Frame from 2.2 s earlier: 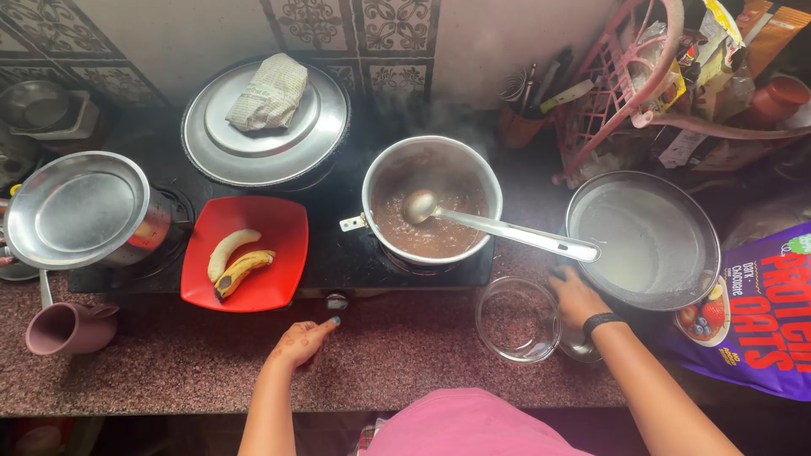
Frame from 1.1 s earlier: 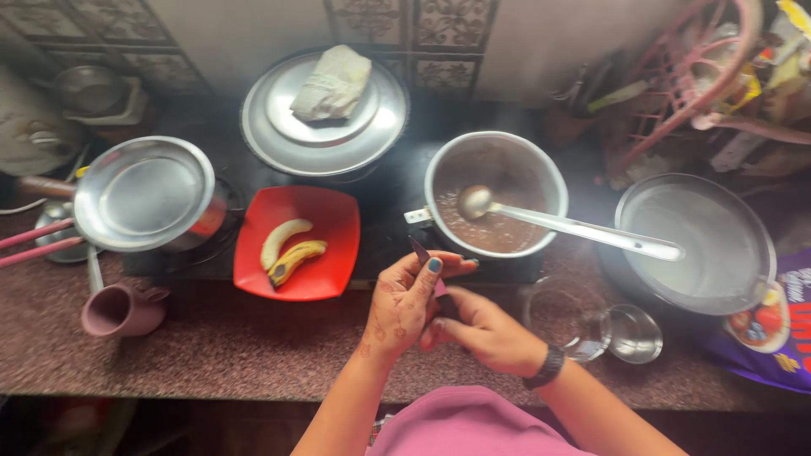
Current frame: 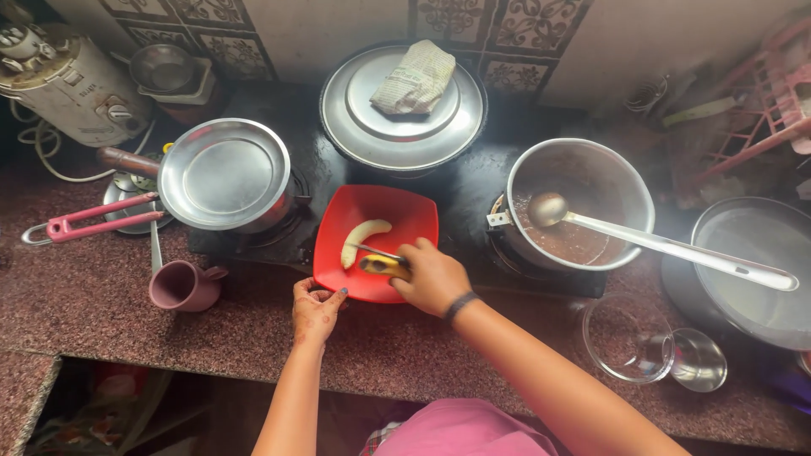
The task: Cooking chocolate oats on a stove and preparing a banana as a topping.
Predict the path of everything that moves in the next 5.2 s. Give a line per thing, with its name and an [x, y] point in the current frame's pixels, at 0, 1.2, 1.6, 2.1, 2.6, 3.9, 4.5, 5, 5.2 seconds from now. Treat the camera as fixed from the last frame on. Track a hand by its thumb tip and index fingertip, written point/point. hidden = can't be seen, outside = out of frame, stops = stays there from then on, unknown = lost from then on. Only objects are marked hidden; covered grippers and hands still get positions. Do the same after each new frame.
small kitchen knife: [384, 255] [446, 252] [433, 244] [438, 242] [430, 234] [425, 231] [429, 245] [422, 233] [421, 239]
yellow banana with dark-spotted skin: [384, 266] [469, 297] stops
peeled banana: [359, 236] [381, 225] [401, 231] [409, 232] stops
red square plate: [376, 243] [389, 237] [381, 230] [394, 240] stops
left hand: [345, 291]/[319, 279] [387, 240]/[376, 215] [403, 241]/[403, 221] [415, 242]/[412, 218] [414, 234]/[413, 219] stops
right hand: [395, 283]/[402, 265] [448, 272]/[458, 257] [426, 271]/[444, 239] [445, 268]/[450, 251] [429, 272]/[438, 230] [422, 272]/[432, 230] [425, 290]/[433, 248] [423, 269]/[428, 231] [425, 281]/[429, 242]

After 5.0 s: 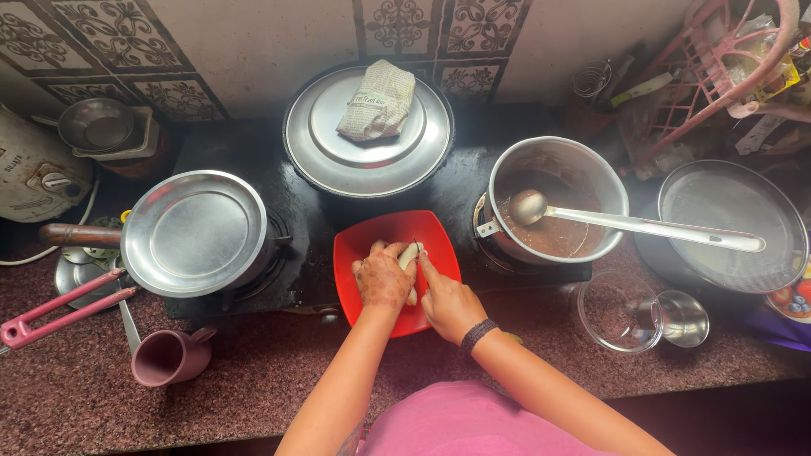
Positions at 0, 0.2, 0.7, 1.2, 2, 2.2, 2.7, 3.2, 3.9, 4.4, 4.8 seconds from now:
small kitchen knife: [419, 256] [420, 262] [418, 255] [424, 266] [418, 269] [419, 258] [415, 260] [411, 261] [418, 270] [408, 263] [414, 277]
right hand: [428, 293]/[425, 253] [432, 304]/[429, 264] [428, 294]/[424, 254] [438, 312]/[432, 270] [436, 309]/[426, 269] [435, 303]/[427, 261] [424, 292]/[414, 254] [430, 298]/[418, 259] [439, 311]/[424, 273] [430, 295]/[413, 259] [440, 315]/[421, 277]

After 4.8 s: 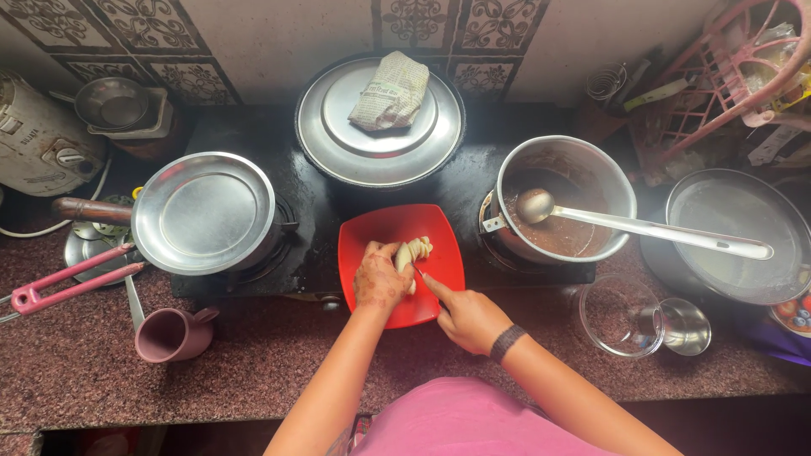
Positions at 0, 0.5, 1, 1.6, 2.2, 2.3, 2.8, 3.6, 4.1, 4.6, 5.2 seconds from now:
small kitchen knife: [419, 272] [411, 255] [415, 271] [411, 262] [418, 267] [412, 264] [415, 276] [446, 289] [447, 288] [445, 288] [424, 282]
left hand: [409, 264]/[404, 247] [409, 268]/[401, 248] [405, 265]/[401, 247] [406, 272]/[403, 251] [407, 277]/[400, 253] [407, 276]/[400, 253] [407, 273]/[401, 251] [397, 252]/[390, 251] [350, 245]/[357, 237] [350, 250]/[349, 231] [390, 269]/[392, 243]
right hand: [443, 311]/[427, 272] [428, 294]/[417, 253] [431, 314]/[424, 271] [426, 295]/[413, 255] [437, 306]/[424, 263] [430, 300]/[416, 259] [437, 314]/[421, 274] [457, 317]/[442, 271] [458, 319]/[444, 273] [457, 319]/[442, 272] [443, 310]/[423, 278]

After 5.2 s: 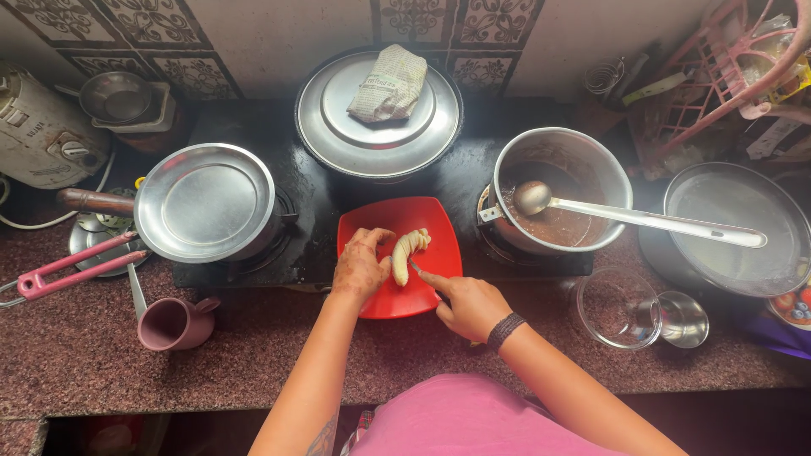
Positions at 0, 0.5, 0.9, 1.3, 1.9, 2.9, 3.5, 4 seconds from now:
small kitchen knife: [423, 275] [444, 283] [453, 271] [466, 271] [471, 274] [463, 272] [411, 257] [407, 258]
left hand: [390, 263]/[391, 237] [384, 262]/[387, 237] [408, 268]/[409, 252] [427, 258]/[423, 252] [425, 271]/[424, 255] [358, 250]/[366, 226] [403, 261]/[394, 252] [402, 260]/[397, 253]
right hand: [441, 303]/[422, 271] [485, 321]/[464, 291] [471, 303]/[450, 267] [484, 302]/[464, 260] [489, 304]/[466, 262] [480, 301]/[460, 260] [430, 291]/[416, 257] [424, 288]/[411, 256]

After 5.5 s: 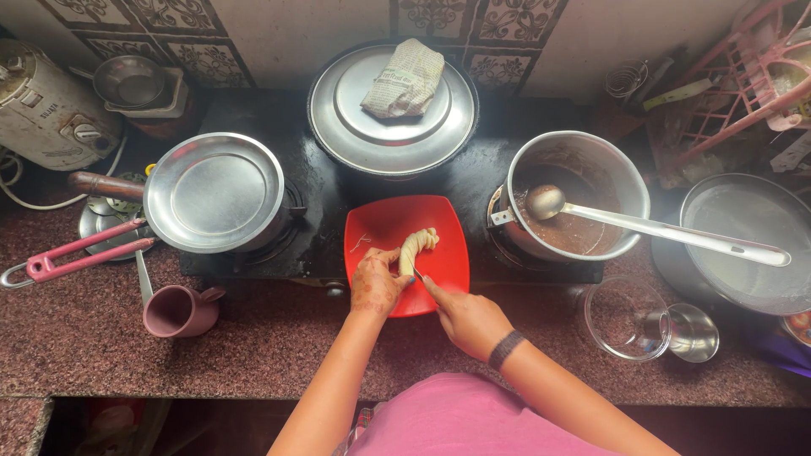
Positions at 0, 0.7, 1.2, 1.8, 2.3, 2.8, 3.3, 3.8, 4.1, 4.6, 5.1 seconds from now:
small kitchen knife: [419, 276] [413, 269] [423, 287] [413, 273] [415, 283] [418, 282] [411, 285] [431, 297] [440, 305] [435, 319] [430, 310]
left hand: [410, 281]/[402, 252] [410, 282]/[402, 259] [409, 280]/[402, 256] [409, 286]/[402, 268] [408, 283]/[400, 267] [406, 293]/[392, 272] [406, 285]/[398, 276] [404, 287]/[397, 274] [408, 297]/[397, 271] [396, 284]/[389, 272] [408, 297]/[397, 280]
right hand: [440, 311]/[425, 276] [433, 300]/[417, 268] [447, 324]/[431, 290] [434, 307]/[417, 274] [436, 317]/[420, 283] [444, 321]/[425, 283] [435, 315]/[415, 285] [455, 324]/[434, 295] [464, 331]/[445, 301] [458, 342]/[440, 311] [446, 339]/[430, 306]

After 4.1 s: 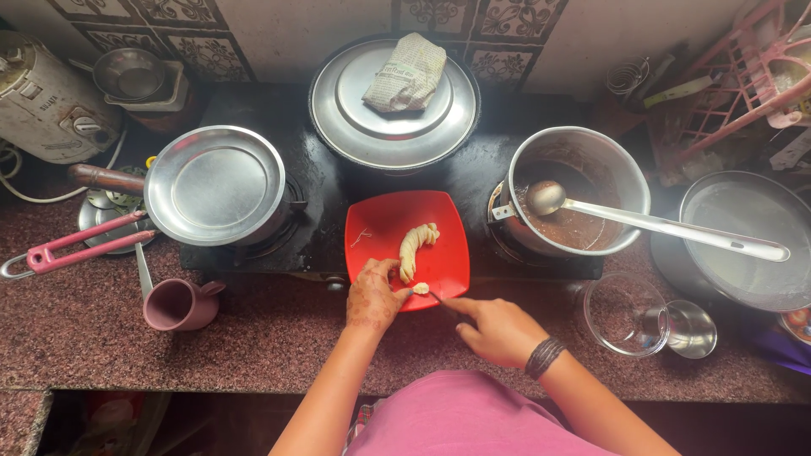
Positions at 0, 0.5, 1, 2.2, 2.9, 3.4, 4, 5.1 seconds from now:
small kitchen knife: [440, 300] [435, 314] [430, 305] [481, 265] hidden hidden hidden hidden
long steel ladle: [649, 223] [649, 223] [649, 223] [649, 223] [649, 223] [650, 235] [674, 215] [681, 200]
left hand: [408, 292]/[398, 266] [396, 279]/[389, 267] [408, 292]/[397, 275] [359, 263]/[342, 253] [349, 247]/[341, 236] [438, 224]/[434, 221] [511, 216]/[498, 214] [505, 220]/[499, 204]
right hand: [464, 326]/[445, 297] [458, 337]/[440, 306] [446, 334]/[430, 301] [478, 287]/[485, 272] [426, 338]/[421, 319] [667, 260]/[669, 232] [732, 246]/[702, 220] [750, 189]/[702, 182]

